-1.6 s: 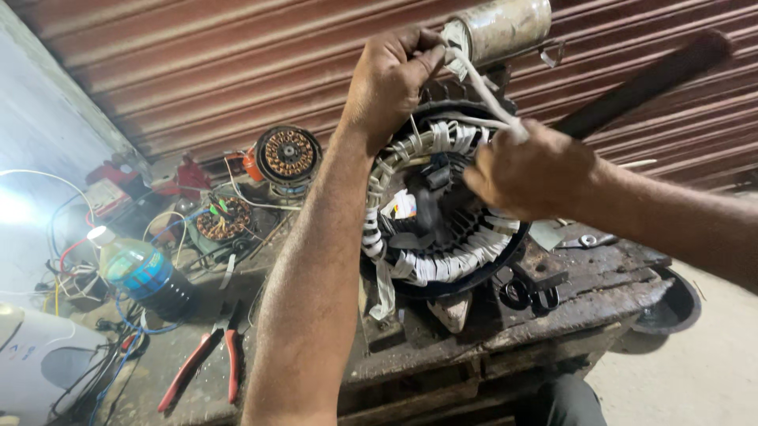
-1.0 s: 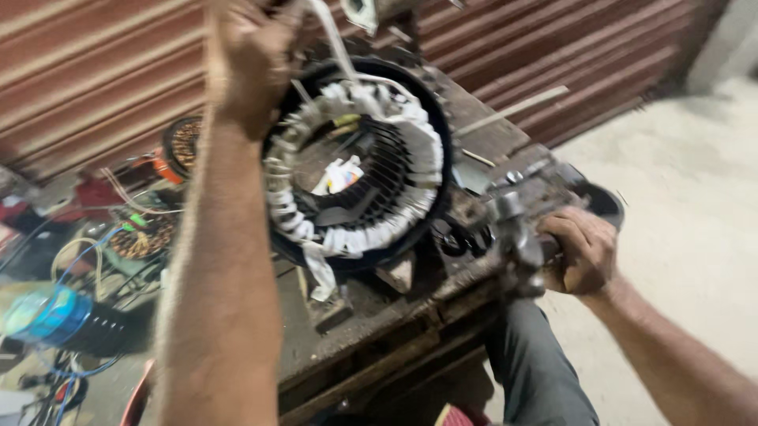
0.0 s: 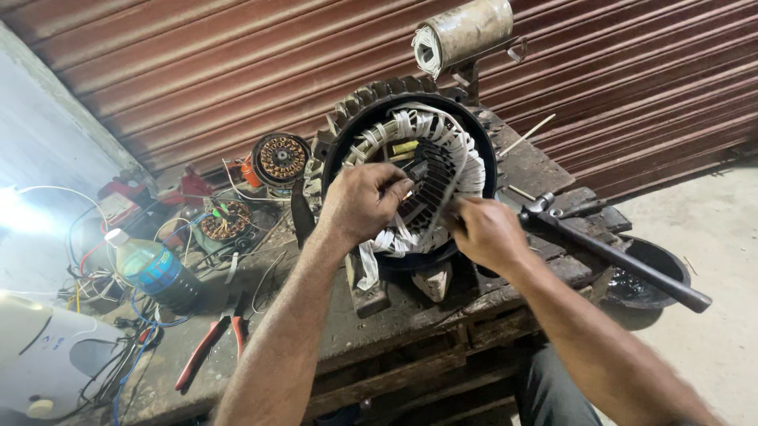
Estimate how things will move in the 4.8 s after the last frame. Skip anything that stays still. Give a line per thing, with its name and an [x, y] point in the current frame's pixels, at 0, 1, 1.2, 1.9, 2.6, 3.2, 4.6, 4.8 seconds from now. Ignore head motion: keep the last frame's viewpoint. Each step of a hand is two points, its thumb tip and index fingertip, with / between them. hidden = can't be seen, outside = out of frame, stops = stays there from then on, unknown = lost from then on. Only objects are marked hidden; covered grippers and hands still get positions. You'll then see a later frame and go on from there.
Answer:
white binding tape strip: [450, 189] [471, 167] [468, 168] [459, 176] [440, 188] [372, 170] [494, 162] [497, 166]
left hand: [402, 185]/[402, 189] [407, 151]/[407, 149] [408, 156]/[407, 151] [395, 154]/[392, 152] [470, 233]/[471, 234] [357, 208]/[377, 200] [389, 138]/[416, 70] [389, 146]/[424, 91]
right hand: [449, 217]/[448, 208] [493, 233]/[493, 232] [494, 227]/[495, 225] [455, 206]/[478, 208] [451, 151]/[441, 146] [396, 168]/[395, 168] [570, 214]/[544, 218] [568, 213]/[545, 238]

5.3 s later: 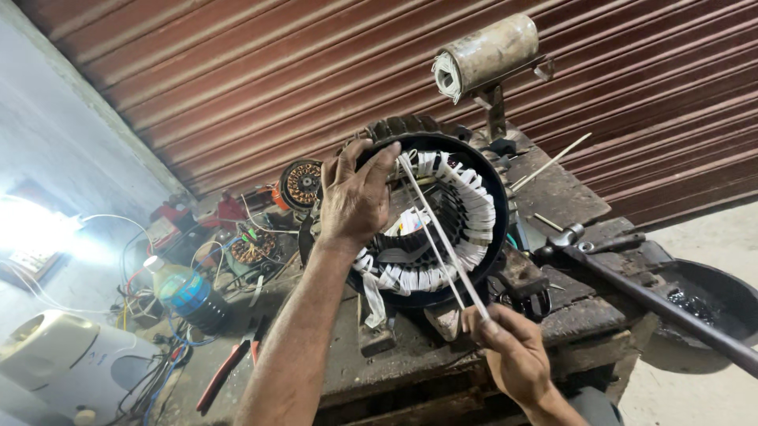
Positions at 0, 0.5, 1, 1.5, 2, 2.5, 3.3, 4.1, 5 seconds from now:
ball-peen hammer with dark handle: [657, 305] [657, 305] [657, 305] [657, 305] [657, 305] [657, 305] [657, 305] [674, 303] [432, 192]
white binding tape strip: [448, 246] [471, 214] [489, 192] [501, 184] [477, 196] [468, 202] [454, 246] [458, 210] [451, 197]
left hand: [386, 182]/[396, 143] [392, 183]/[393, 157] [404, 165]/[394, 160] [406, 168]/[391, 158] [407, 157]/[402, 161] [399, 160]/[392, 163] [388, 172]/[391, 152] [435, 252]/[466, 239] [446, 250]/[456, 243]
right hand: [498, 320]/[482, 329] [539, 287]/[516, 290] [550, 226]/[528, 233] [562, 216]/[553, 232] [526, 224]/[512, 233] [509, 276]/[489, 287] [500, 327]/[480, 331] [595, 266]/[611, 248] [437, 182]/[433, 147]

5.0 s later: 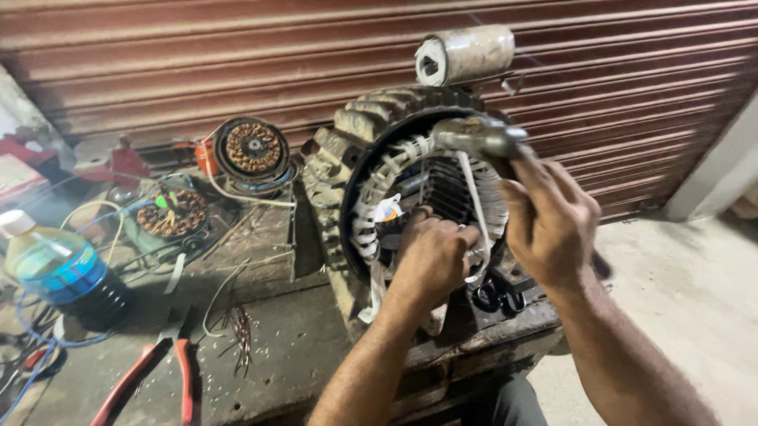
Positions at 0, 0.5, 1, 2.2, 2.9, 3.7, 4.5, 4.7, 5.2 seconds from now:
ball-peen hammer with dark handle: [533, 189] [525, 191] [560, 227] [617, 310] [615, 294] stops
white binding tape strip: [474, 195] [474, 207] [482, 150] [479, 177] [476, 203] [443, 217] [469, 196] [455, 209] [432, 202]
left hand: [461, 249]/[472, 243] [467, 245]/[470, 247] [466, 82]/[492, 91] [482, 128]/[492, 116] [466, 265]/[473, 260] [463, 266]/[463, 260] [462, 252]/[467, 247] [452, 239]/[457, 232] [385, 217]/[393, 215]
right hand: [505, 178]/[511, 140] [494, 181]/[493, 158] [504, 233]/[496, 212] [581, 285]/[595, 282] [498, 193]/[516, 170] [436, 160]/[432, 128] [483, 177]/[487, 178] [456, 192]/[464, 184] [449, 158]/[454, 158]

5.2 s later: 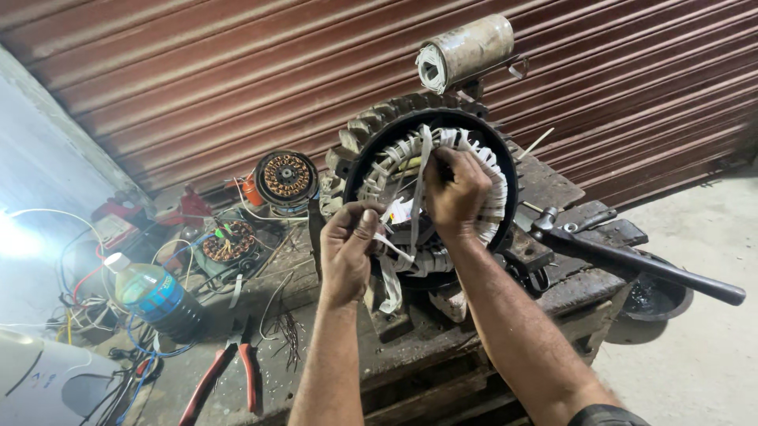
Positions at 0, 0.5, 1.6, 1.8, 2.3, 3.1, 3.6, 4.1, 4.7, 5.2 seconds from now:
ball-peen hammer with dark handle: [637, 263] [637, 263] [637, 263] [637, 263] [637, 263] [637, 263] [637, 263] [637, 263] [633, 267] [597, 229]
white binding tape strip: [417, 195] [427, 197] [470, 188] [462, 195] [468, 205] [453, 220] [459, 216] [466, 209] [475, 204] [472, 196]
left hand: [370, 214]/[379, 212] [389, 227]/[395, 222] [438, 189]/[428, 109] [422, 171]/[403, 88] [412, 140]/[392, 93] [399, 148]/[406, 134] [388, 148]/[398, 133] [405, 170]/[408, 151] [448, 231]/[464, 232] [454, 229]/[470, 217]
right hand: [432, 154]/[436, 153] [441, 159]/[445, 163] [496, 263]/[491, 265] [494, 287]/[487, 279] [524, 289]/[510, 304] [507, 304]/[499, 316] [513, 294]/[505, 308] [533, 274]/[522, 292] [576, 251]/[588, 231] [586, 226]/[592, 198]

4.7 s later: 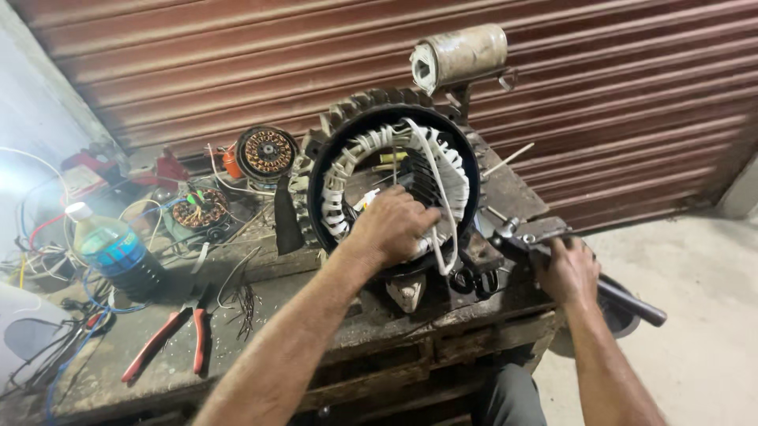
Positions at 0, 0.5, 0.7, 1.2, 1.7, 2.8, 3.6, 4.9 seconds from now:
ball-peen hammer with dark handle: [580, 275] [551, 233] [496, 205] [472, 152] [516, 208] [492, 116] [540, 219] [587, 272]
white binding tape strip: [442, 195] [441, 188] [439, 199] [429, 182] [436, 181] [405, 107] [411, 109] [440, 195]
left hand: [414, 217]/[428, 220] [420, 216]/[436, 207] [413, 222]/[432, 206] [416, 226]/[425, 209] [412, 198]/[428, 185] [398, 43]/[405, 53] [391, 37]/[397, 47] [407, 158]/[408, 154]
right hand: [534, 254]/[547, 237] [540, 229]/[550, 204] [482, 199]/[486, 173] [449, 148]/[453, 120] [490, 194]/[499, 170] [435, 149]/[449, 147] [513, 218]/[529, 210] [503, 255]/[510, 252]

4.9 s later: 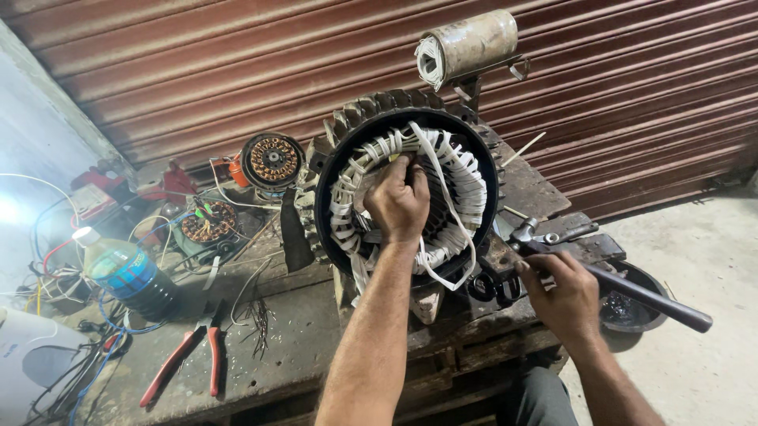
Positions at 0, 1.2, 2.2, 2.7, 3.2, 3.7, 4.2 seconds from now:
white binding tape strip: [450, 204] [433, 191] [425, 185] [433, 189] [463, 210] [464, 221] [451, 222]
left hand: [413, 165]/[414, 161] [410, 221]/[426, 196] [434, 262]/[442, 235] [409, 166]/[446, 119] [411, 154]/[410, 123] [403, 149]/[404, 122] [401, 138]/[403, 128]
right hand: [521, 266]/[528, 261] [446, 243]/[437, 227] [441, 197]/[427, 186] [436, 263]/[439, 258] [500, 324]/[486, 316] [505, 331]/[480, 337] [482, 328]/[468, 338]

